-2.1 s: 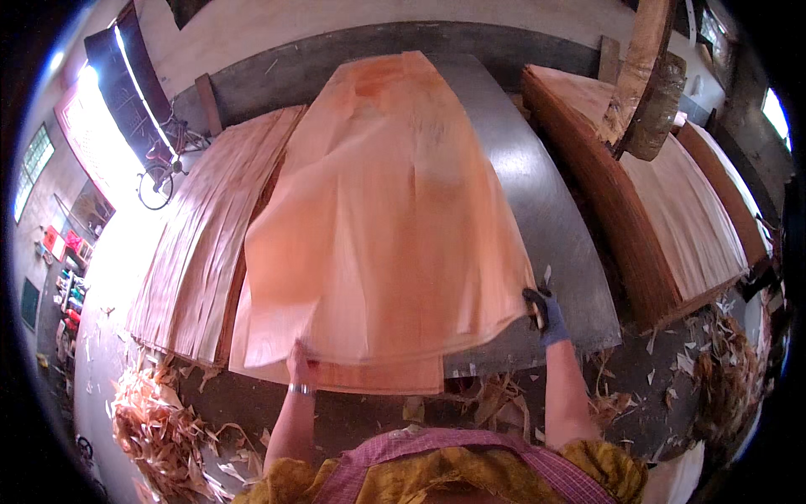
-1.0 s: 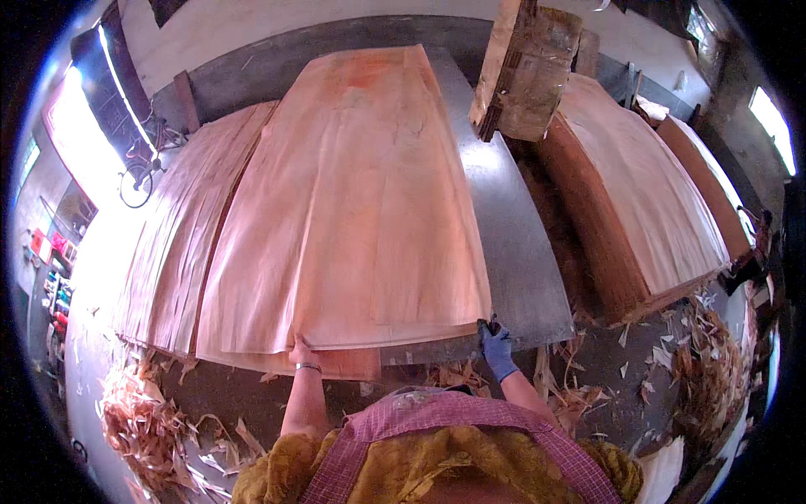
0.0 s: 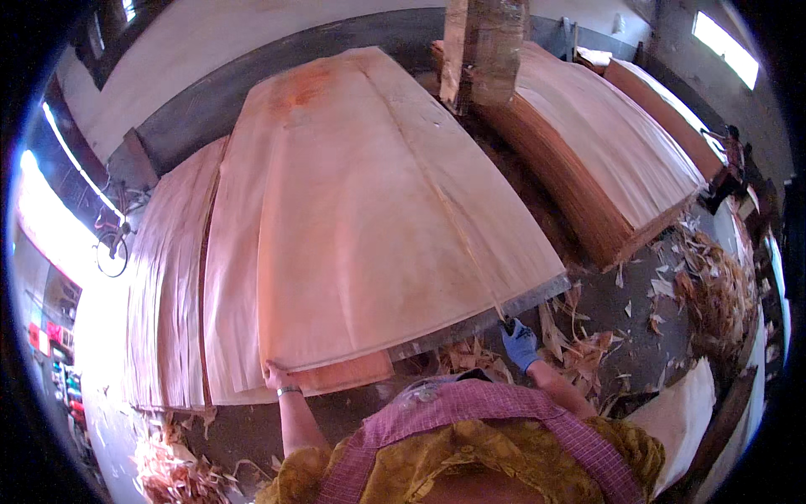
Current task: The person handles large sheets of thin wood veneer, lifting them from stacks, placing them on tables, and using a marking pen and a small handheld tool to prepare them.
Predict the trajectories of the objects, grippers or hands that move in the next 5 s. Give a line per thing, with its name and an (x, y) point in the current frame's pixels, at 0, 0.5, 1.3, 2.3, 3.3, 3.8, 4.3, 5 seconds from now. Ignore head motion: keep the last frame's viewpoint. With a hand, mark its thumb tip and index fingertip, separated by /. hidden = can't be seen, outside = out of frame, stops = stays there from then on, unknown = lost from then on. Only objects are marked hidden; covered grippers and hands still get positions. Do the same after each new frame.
large thin veneer sheet: (378, 214) (388, 222) (346, 197) stops
pale veneer patch piece: hidden hidden hidden (477, 156) (496, 137) (489, 78) (455, 51) (396, 40)
small handheld knife: (505, 318) (503, 338) hidden hidden hidden (512, 113) (484, 97) (404, 20)
left hand: (267, 359)/(268, 359) (278, 377)/(273, 378) (514, 270)/(495, 260) (441, 121)/(425, 112) (480, 123)/(466, 119) (474, 64)/(469, 69) (437, 31)/(438, 33) (377, 40)/(377, 40)
right hand: (500, 327)/(509, 326) (497, 348)/(497, 341) (599, 274)/(596, 274) (494, 175)/(495, 177) (503, 154)/(500, 144) (513, 114)/(508, 104) (481, 104)/(480, 90) (408, 21)/(406, 16)

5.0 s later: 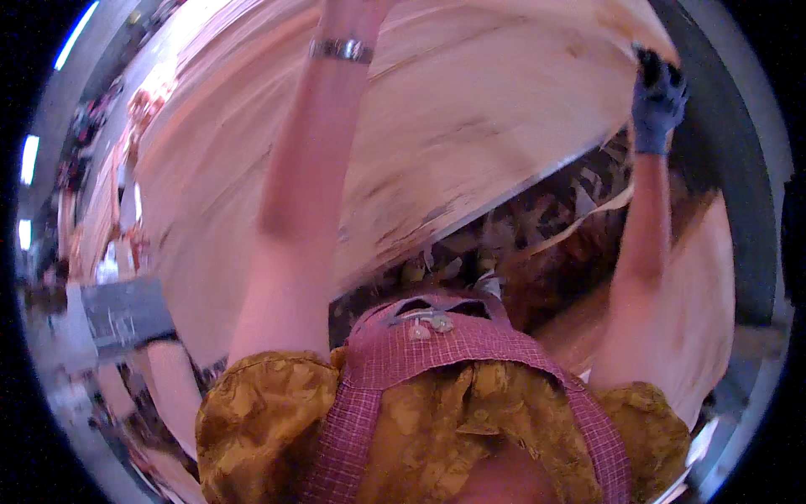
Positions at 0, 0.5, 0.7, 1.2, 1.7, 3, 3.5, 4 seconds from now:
pale veneer patch piece: (504, 44) (383, 158) (384, 179) (403, 201) (402, 215) (347, 228) (341, 236) (373, 230)
small handheld knife: (640, 57) (477, 146) (486, 161) (505, 188) (515, 177) (313, 262) (381, 276) (308, 232)
left hand: (407, 3)/(413, 5) (288, 238)/(290, 240) (284, 265)/(287, 263) (305, 274)/(300, 280) (311, 283)/(307, 290) (304, 274)/(288, 266) (312, 265)/(284, 267) (311, 253)/(294, 236)
right hand: (644, 70)/(653, 58) (490, 134)/(473, 125) (492, 156)/(475, 151) (510, 193)/(492, 178) (526, 184)/(507, 167) (334, 266)/(323, 254) (396, 281)/(388, 268) (319, 228)/(312, 224)

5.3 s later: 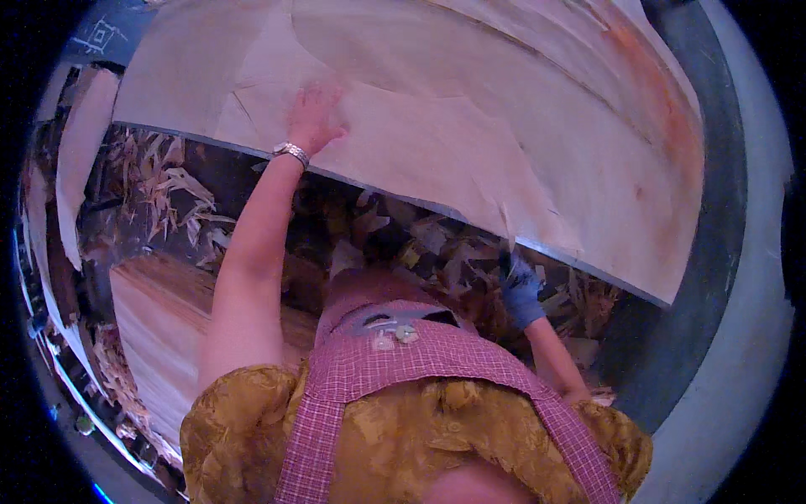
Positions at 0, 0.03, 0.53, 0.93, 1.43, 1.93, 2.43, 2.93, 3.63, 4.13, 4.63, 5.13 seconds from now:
pale veneer patch piece: (409, 145) (406, 148) (389, 149) (382, 148) (381, 153) (371, 148) (310, 128) (332, 128) (368, 140) (312, 124) stops
small handheld knife: (509, 252) (508, 247) (569, 206) (583, 285) (479, 213) (498, 222) (391, 160) (400, 163) (436, 142) hidden hidden (87, 44)
long curved veneer offcut: (523, 183) (523, 188) (534, 190) (606, 267) hidden hidden hidden hidden hidden hidden hidden hidden
small veneer offcut: hidden hidden (232, 122) (232, 122) (232, 122) (237, 126) (243, 130) (236, 172) hidden hidden hidden hidden
left hand: (339, 133)/(338, 89) (338, 133)/(337, 90) (341, 128)/(316, 85) (339, 134)/(317, 89) (339, 131)/(321, 86) (343, 129)/(317, 86) (257, 126)/(233, 97) (220, 186)/(223, 182) unknown
right hand: (504, 255)/(511, 238) (504, 247)/(511, 229) (556, 209)/(558, 202) (582, 293)/(592, 283) (491, 225)/(485, 210) (505, 226)/(506, 215) (401, 168)/(400, 148) (407, 164)/(407, 153) (428, 147)/(435, 142) unknown

